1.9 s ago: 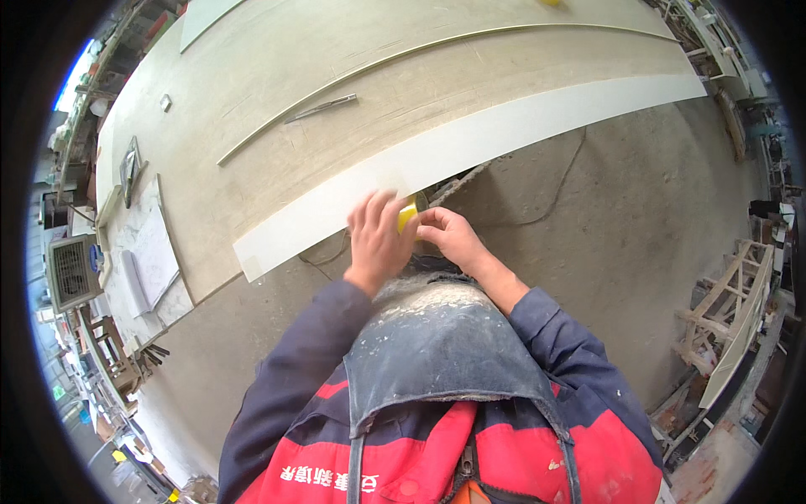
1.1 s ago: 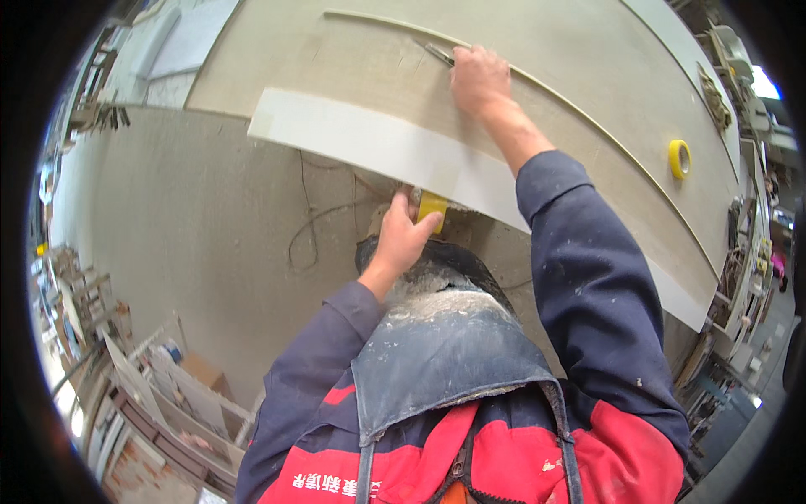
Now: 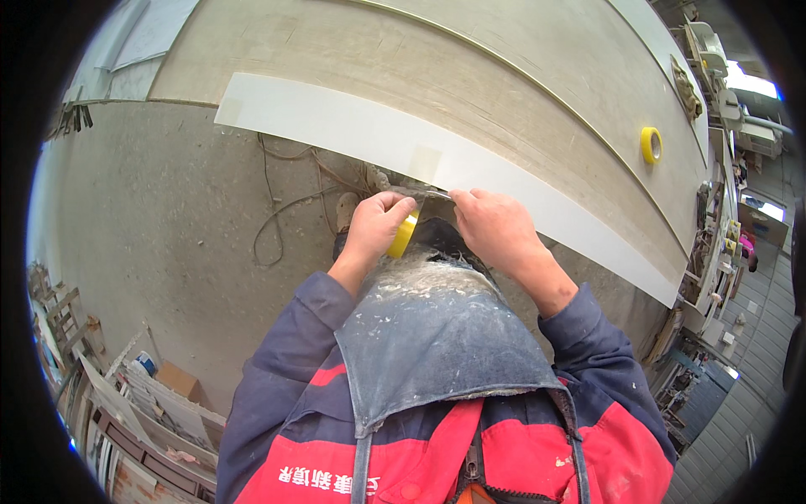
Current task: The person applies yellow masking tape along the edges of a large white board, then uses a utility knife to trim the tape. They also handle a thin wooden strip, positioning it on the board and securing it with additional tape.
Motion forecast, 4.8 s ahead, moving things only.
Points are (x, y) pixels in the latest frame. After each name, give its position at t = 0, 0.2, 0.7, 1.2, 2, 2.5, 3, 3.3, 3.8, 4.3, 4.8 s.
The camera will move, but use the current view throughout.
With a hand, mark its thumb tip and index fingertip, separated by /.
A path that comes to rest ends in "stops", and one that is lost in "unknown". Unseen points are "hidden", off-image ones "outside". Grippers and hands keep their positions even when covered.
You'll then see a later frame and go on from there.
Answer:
yellow tape roll: (403, 233) (403, 234) (401, 233) (429, 246) (541, 274) (537, 271) (534, 337) (533, 282) (530, 276) (528, 273) (519, 269)
metal utility knife: (451, 198) (451, 198) (444, 196) (521, 245) (575, 299) (569, 291) (566, 347) (569, 300) (565, 293) (561, 290) (555, 277)
left hand: (413, 200)/(413, 209) (413, 200)/(413, 209) (412, 201)/(411, 209) (434, 234)/(435, 227) (551, 242)/(548, 238) (556, 214)/(557, 209) (576, 309)/(576, 306) (564, 236)/(566, 231) (556, 224)/(565, 211) (583, 225)/(603, 210) (559, 250)/(578, 233)
right hand: (463, 212)/(464, 209) (462, 212)/(464, 209) (456, 214)/(456, 210) (475, 264)/(495, 266) (534, 293)/(543, 299) (532, 287)/(538, 294) (532, 339)/(537, 349) (532, 300)/(536, 308) (530, 287)/(533, 295) (526, 286)/(529, 294) (518, 279)/(525, 286)

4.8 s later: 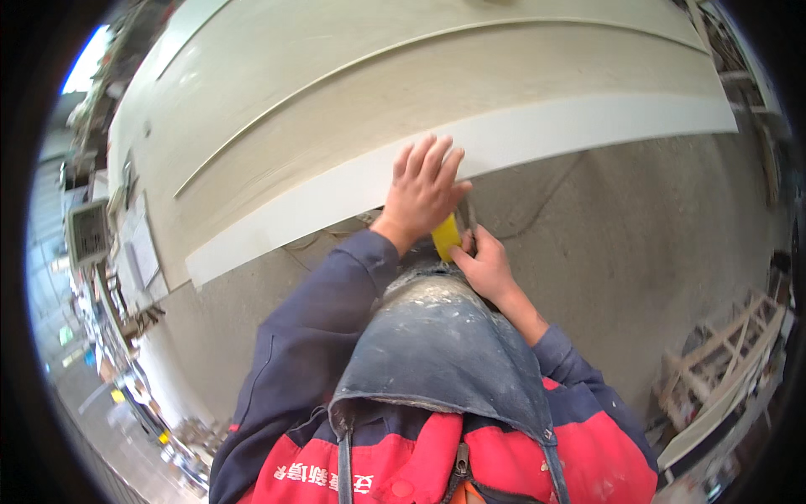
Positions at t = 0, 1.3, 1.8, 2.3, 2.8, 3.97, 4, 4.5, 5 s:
yellow tape roll: (446, 237) (457, 234) (459, 235) (460, 235) (462, 248) (612, 198) (611, 198) (608, 194) (602, 192)
metal utility knife: (471, 224) (478, 184) (473, 180) (467, 180) (545, 183) (628, 199) (627, 199) (621, 191) (612, 190)
left hand: (463, 188)/(460, 155) (444, 199)/(453, 201) (445, 199)/(453, 202) (446, 199)/(454, 202) (452, 222)/(455, 220) (588, 130)/(583, 126) (588, 130)/(583, 126) (587, 111)/(581, 74) (604, 107)/(606, 81)
right hand: (452, 247)/(468, 248) (487, 190)/(488, 180) (485, 184)/(492, 179) (481, 185)/(490, 179) (548, 196)/(560, 194) (618, 211)/(627, 212) (617, 210)/(625, 211) (613, 207)/(621, 207) (608, 209)/(614, 208)

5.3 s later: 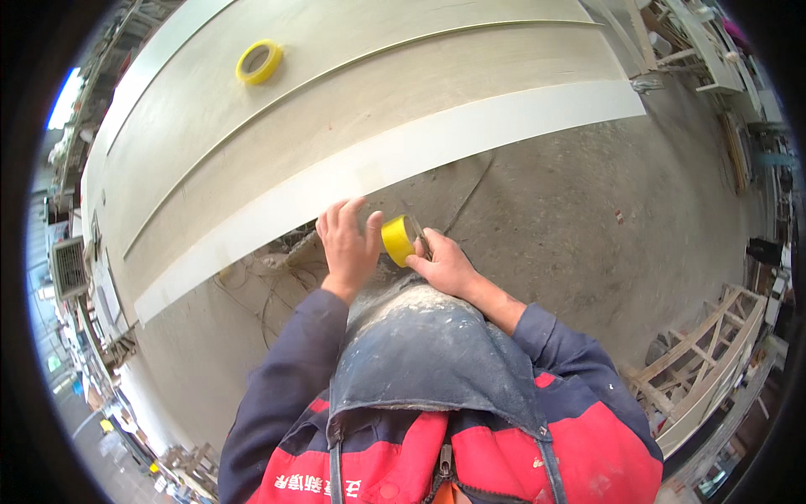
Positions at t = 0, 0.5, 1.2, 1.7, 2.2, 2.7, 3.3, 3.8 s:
yellow tape roll: (402, 239) (410, 236) (412, 236) (412, 236) (433, 246) (527, 196) (546, 193) (541, 191)
metal utility knife: (423, 242) (439, 212) (428, 185) (417, 185) (508, 200) (564, 197) (560, 180) (558, 185)
left hand: (382, 214)/(367, 198) (393, 211)/(403, 211) (399, 207)/(410, 211) (398, 207)/(410, 212) (432, 225)/(438, 221) (521, 168)/(516, 166) (521, 123)/(515, 121) (511, 108)/(498, 77)
right hand: (409, 258)/(423, 253) (434, 219)/(445, 219) (436, 193)/(445, 187) (428, 191)/(438, 187) (495, 212)/(504, 222) (532, 212)/(552, 213) (549, 195)/(560, 197) (546, 197)/(556, 199)

